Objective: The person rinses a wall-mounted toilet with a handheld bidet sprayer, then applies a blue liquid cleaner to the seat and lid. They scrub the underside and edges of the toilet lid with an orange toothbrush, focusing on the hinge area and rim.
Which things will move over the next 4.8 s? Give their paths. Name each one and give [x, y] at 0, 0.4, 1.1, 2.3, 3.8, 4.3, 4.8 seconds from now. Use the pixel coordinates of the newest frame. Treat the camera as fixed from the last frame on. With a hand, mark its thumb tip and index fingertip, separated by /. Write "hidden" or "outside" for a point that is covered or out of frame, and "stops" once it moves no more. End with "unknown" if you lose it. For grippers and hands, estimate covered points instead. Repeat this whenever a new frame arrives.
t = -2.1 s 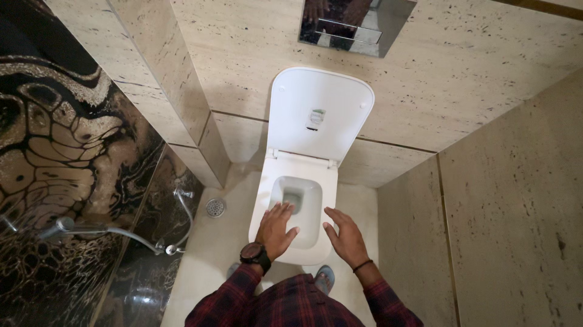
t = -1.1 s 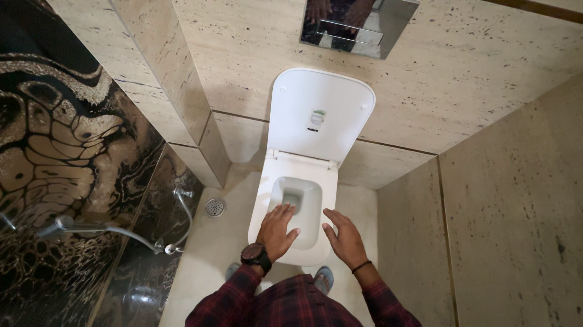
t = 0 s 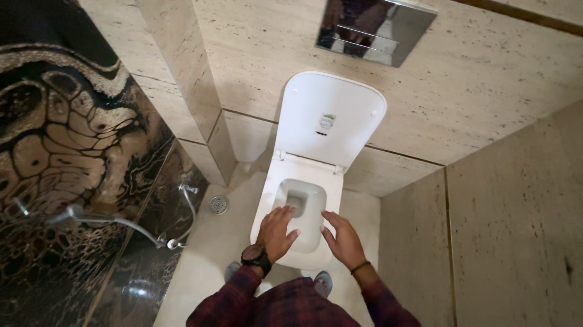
chrome handheld bidet sprayer: [72, 213] [72, 213] [72, 213] [70, 201] [244, 218] [272, 216] [284, 239]
left hand: [298, 232]/[292, 207] [253, 223]/[243, 201] [103, 216]/[77, 216] [77, 200]/[48, 198] [260, 216]/[251, 214] [291, 214]/[281, 217] [298, 243]/[284, 241]
right hand: [322, 227]/[323, 213] [278, 216]/[275, 199] [186, 216]/[177, 200] [181, 211]/[181, 194] [347, 276]/[353, 257] [355, 279]/[360, 261] [355, 283]/[361, 267]

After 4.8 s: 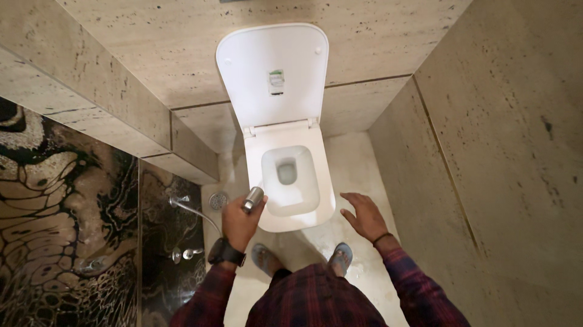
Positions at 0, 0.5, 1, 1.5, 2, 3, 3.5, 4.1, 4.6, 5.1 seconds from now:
chrome handheld bidet sprayer: [252, 201] [279, 241] [290, 284] [237, 325] [206, 307] [184, 262] [149, 190] [112, 232] [165, 228] [212, 214]
white toilet lid: [275, 78] [275, 78] [275, 78] [275, 78] [275, 78] [275, 78] [275, 78] [282, 88] [300, 168] [299, 171]
left hand: [267, 199]/[256, 202] [291, 243]/[282, 242] [302, 285]/[292, 288] [246, 325]/[237, 325] [215, 308]/[207, 314] [199, 252]/[193, 254] [164, 180]/[166, 185] [135, 219]/[130, 220] [182, 221]/[174, 228] [228, 214]/[223, 215]
right hand: [342, 211]/[343, 195] [354, 222]/[354, 206] [354, 244]/[353, 227] [326, 287]/[329, 268] [327, 292]/[328, 274] [329, 178]/[326, 163] [327, 58]/[332, 37] [323, 67]/[331, 49] [348, 202]/[352, 193] [349, 212]/[353, 199]

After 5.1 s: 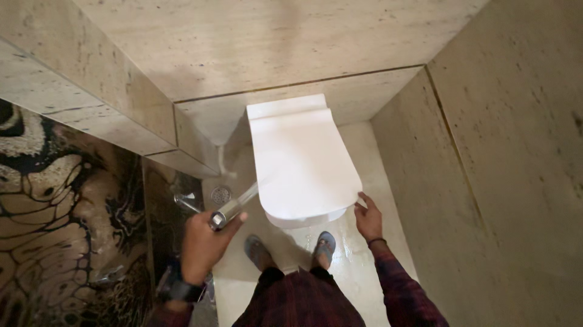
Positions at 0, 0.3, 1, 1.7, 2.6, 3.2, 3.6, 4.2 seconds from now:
chrome handheld bidet sprayer: [224, 216] [243, 250] [204, 303] [177, 252] [177, 252] [194, 215] [279, 253] outside
left hand: [244, 217]/[236, 217] [262, 252]/[251, 259] [224, 300]/[211, 292] [195, 253]/[188, 251] [191, 244]/[187, 241] [208, 210]/[200, 216] [291, 254]/[276, 263] outside
right hand: [357, 207]/[360, 193] [359, 212]/[365, 194] [358, 206]/[365, 194] [353, 206]/[359, 197] [313, 171]/[320, 158] [325, 200]/[332, 187] [345, 217]/[349, 201] [372, 263]/[369, 244]

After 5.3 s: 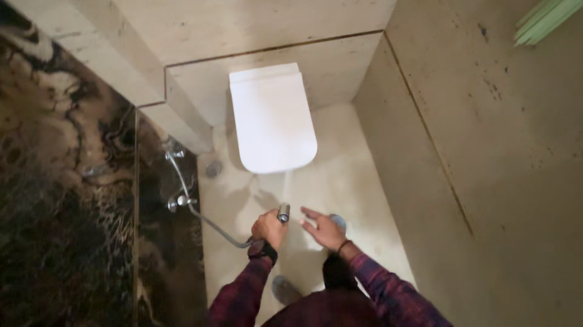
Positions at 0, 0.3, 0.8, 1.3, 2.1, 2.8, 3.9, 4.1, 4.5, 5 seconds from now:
chrome handheld bidet sprayer: [283, 214] [294, 189] [291, 166] [226, 162] [175, 252] [185, 216] [207, 202] [213, 219] [230, 192] [241, 162]
white toilet lid: [273, 124] [273, 124] [273, 124] [273, 124] [275, 111] [253, 35] [249, 31] stops
left hand: [284, 216]/[280, 220] [295, 192]/[292, 195] [295, 166]/[289, 168] [237, 159]/[227, 167] [176, 236]/[177, 235] [201, 206]/[197, 217] [216, 197]/[211, 201] [222, 214]/[216, 220] [238, 195]/[229, 200] [253, 160]/[243, 167]
right hand: [302, 223]/[304, 209] [295, 195]/[293, 191] [306, 174]/[307, 167] [311, 165]/[313, 162] [314, 138]/[312, 149] outside [328, 68]/[328, 75] [354, 112]/[354, 117] [381, 171]/[381, 173] [361, 157]/[361, 158]

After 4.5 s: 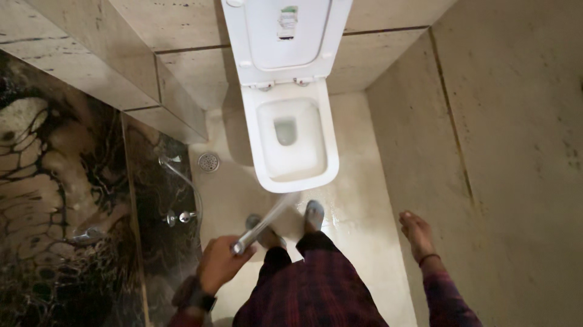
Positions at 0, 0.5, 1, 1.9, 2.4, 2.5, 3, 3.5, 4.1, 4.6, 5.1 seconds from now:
chrome handheld bidet sprayer: [244, 243] [276, 224] [309, 259] [97, 254] outside outside outside outside hidden hidden hidden
left hand: [255, 250]/[242, 252] [276, 210]/[262, 214] [299, 240]/[293, 237] [177, 221]/[167, 212] [60, 200]/[42, 198] [60, 199]/[50, 198] [40, 202]/[28, 199] [62, 210]/[41, 212] [270, 104]/[265, 99] [300, 82]/[294, 79] [293, 100]/[288, 99]
right hand: [406, 214]/[403, 211] [388, 196]/[384, 193] [338, 170]/[334, 164] [252, 164]/[253, 151] [214, 166]/[214, 153] [214, 168]/[215, 155] [213, 170]/[213, 157] [214, 166]/[214, 155] [297, 18]/[295, 16] outside outside

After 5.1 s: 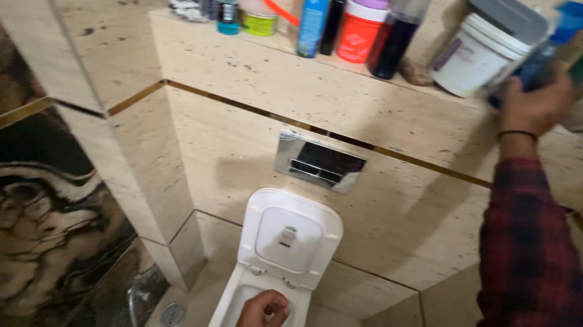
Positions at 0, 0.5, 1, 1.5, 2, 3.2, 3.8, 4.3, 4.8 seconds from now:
blue cleaner spray bottle: [534, 65] [471, 163] [283, 290] [297, 298] outside outside outside outside [272, 249]
orange toothbrush: [281, 11] [281, 11] [281, 11] outside hidden outside outside outside outside
left hand: [287, 310]/[283, 307] [272, 316]/[267, 313] [269, 124]/[270, 117] outside unknown
right hand: [515, 87]/[552, 66] [467, 166]/[487, 150] [277, 286]/[281, 281] [281, 294]/[297, 279] outside/[293, 319] outside outside [278, 319]/[280, 324] [265, 233]/[267, 242]

